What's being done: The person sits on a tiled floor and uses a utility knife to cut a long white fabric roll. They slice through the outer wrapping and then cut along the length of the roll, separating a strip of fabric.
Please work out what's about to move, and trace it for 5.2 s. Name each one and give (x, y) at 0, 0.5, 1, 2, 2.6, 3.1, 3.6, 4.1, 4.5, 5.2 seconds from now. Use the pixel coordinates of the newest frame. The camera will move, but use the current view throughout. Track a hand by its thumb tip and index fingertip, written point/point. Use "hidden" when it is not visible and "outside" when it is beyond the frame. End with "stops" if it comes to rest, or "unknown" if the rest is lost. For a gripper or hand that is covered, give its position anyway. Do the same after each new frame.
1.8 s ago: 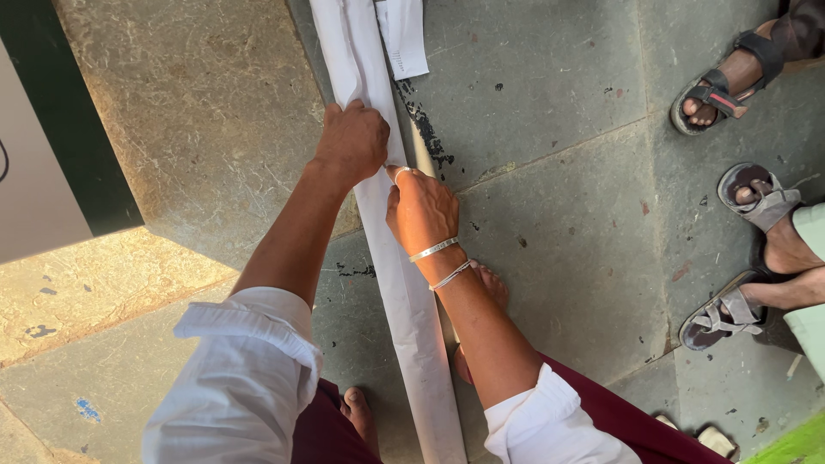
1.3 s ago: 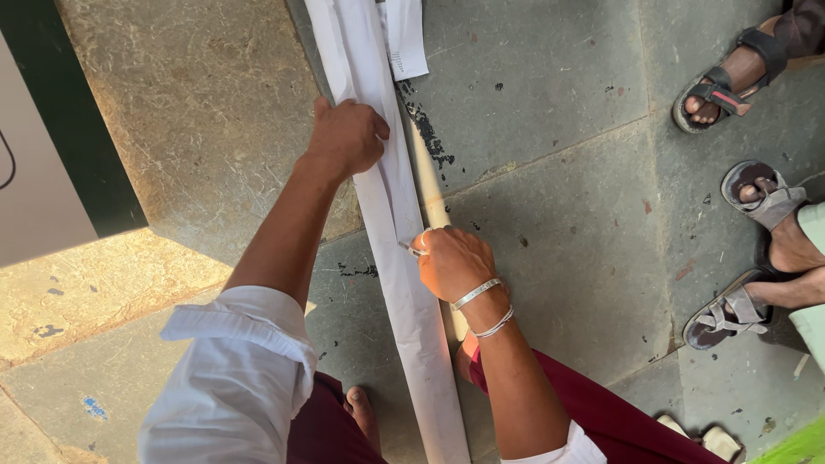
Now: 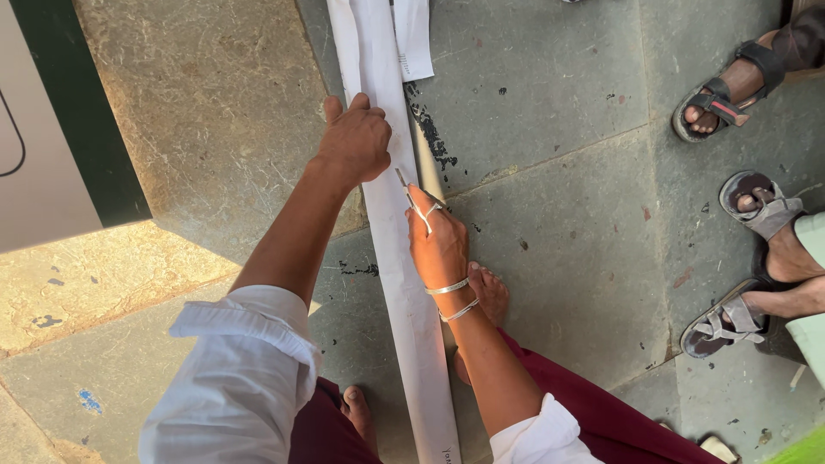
silver utility knife: (410, 195) (398, 185) (410, 187) (435, 191) (413, 216) (410, 208) (427, 283) (466, 202) (464, 187) (423, 210)
long white wrapped roll: (391, 229) (388, 231) (398, 229) (405, 230) (402, 229) (398, 230) (411, 229) (411, 232) (415, 233) (404, 231)
left hand: (371, 156)/(375, 158) (379, 159)/(383, 156) (383, 147)/(403, 140) (384, 167)/(388, 166) (395, 183)/(400, 179) (394, 183)/(401, 182) (395, 163)/(417, 158) (395, 197)/(399, 195) (399, 151)/(402, 149) (389, 157)/(391, 154)
right hand: (413, 210)/(414, 185) (399, 195)/(399, 167) (416, 249)/(411, 231) (440, 208)/(439, 189) (413, 229)/(413, 206) (412, 224)/(411, 201) (444, 281)/(432, 275) (465, 209)/(463, 188) (461, 199)/(464, 178) (420, 214)/(421, 191)

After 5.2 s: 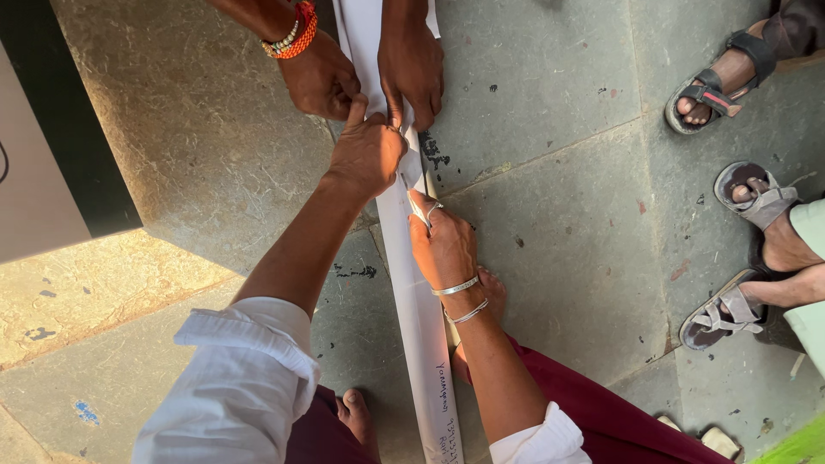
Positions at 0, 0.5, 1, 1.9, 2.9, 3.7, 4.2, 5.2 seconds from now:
silver utility knife: (418, 210) (408, 209) (394, 207) (398, 160) (412, 165) (425, 201) (388, 215) (393, 120)
long white wrapped roll: (400, 232) (386, 232) (379, 233) (374, 228) (379, 228) (380, 226) (372, 228) (373, 224)
left hand: (382, 158)/(384, 154) (374, 154)/(371, 164) (355, 159)/(358, 173) (327, 208)/(353, 162) (361, 178)/(374, 165) (364, 176)/(377, 174) (360, 178)/(376, 174) (348, 147)/(344, 133)
right hand: (414, 215)/(415, 191) (403, 211)/(402, 191) (398, 215)/(394, 192) (378, 162)/(390, 166) (395, 176)/(397, 179) (420, 213)/(424, 184) (389, 227)/(391, 200) (381, 138)/(396, 129)

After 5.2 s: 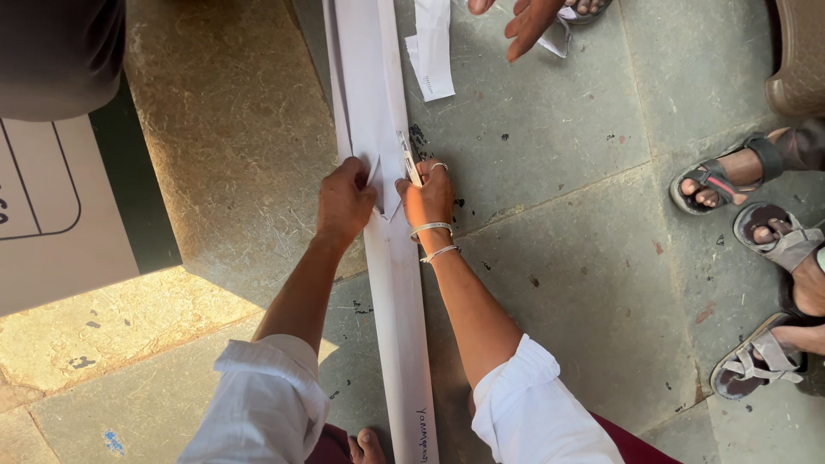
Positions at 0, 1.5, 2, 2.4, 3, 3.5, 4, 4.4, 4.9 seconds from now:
silver utility knife: (411, 165) (427, 164) (441, 148) (457, 235) (455, 248) (444, 264) (434, 250) stops
long white wrapped roll: (392, 262) (398, 261) (414, 262) (422, 261) (421, 263) stops
left hand: (369, 190)/(366, 178) (387, 225)/(394, 226) (410, 215)/(412, 211) (416, 211)/(417, 213) (418, 205)/(416, 216) (412, 210)/(424, 209) (404, 216)/(426, 212) (408, 216)/(426, 212) (415, 217)/(431, 210)
right hand: (400, 181)/(414, 173) (418, 182)/(421, 181) (431, 171)/(434, 172) (449, 245)/(455, 224) (447, 258)/(453, 239) (439, 271)/(444, 250) (433, 260)/(434, 231) (434, 257)/(433, 231) (438, 254)/(433, 234)

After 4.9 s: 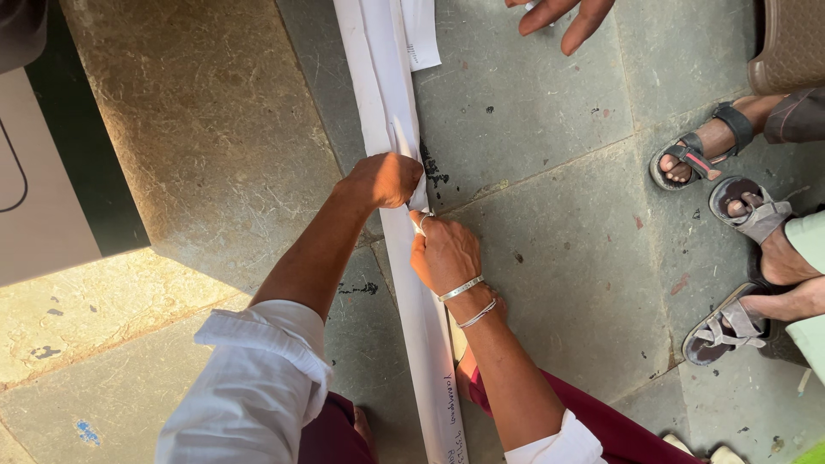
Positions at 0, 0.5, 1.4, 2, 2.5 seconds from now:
silver utility knife: (416, 227) (434, 277) (467, 235) (468, 228) (459, 249)
long white wrapped roll: (401, 241) (410, 244) (411, 251) (414, 259) (408, 235)
left hand: (400, 195)/(416, 188) (394, 194)/(422, 183) (414, 244)/(408, 242) (414, 238)/(412, 241) (423, 245)/(417, 241)
right hand: (425, 233)/(419, 212) (452, 280)/(435, 269) (460, 228)/(462, 221) (463, 227)/(457, 222) (448, 253)/(460, 256)

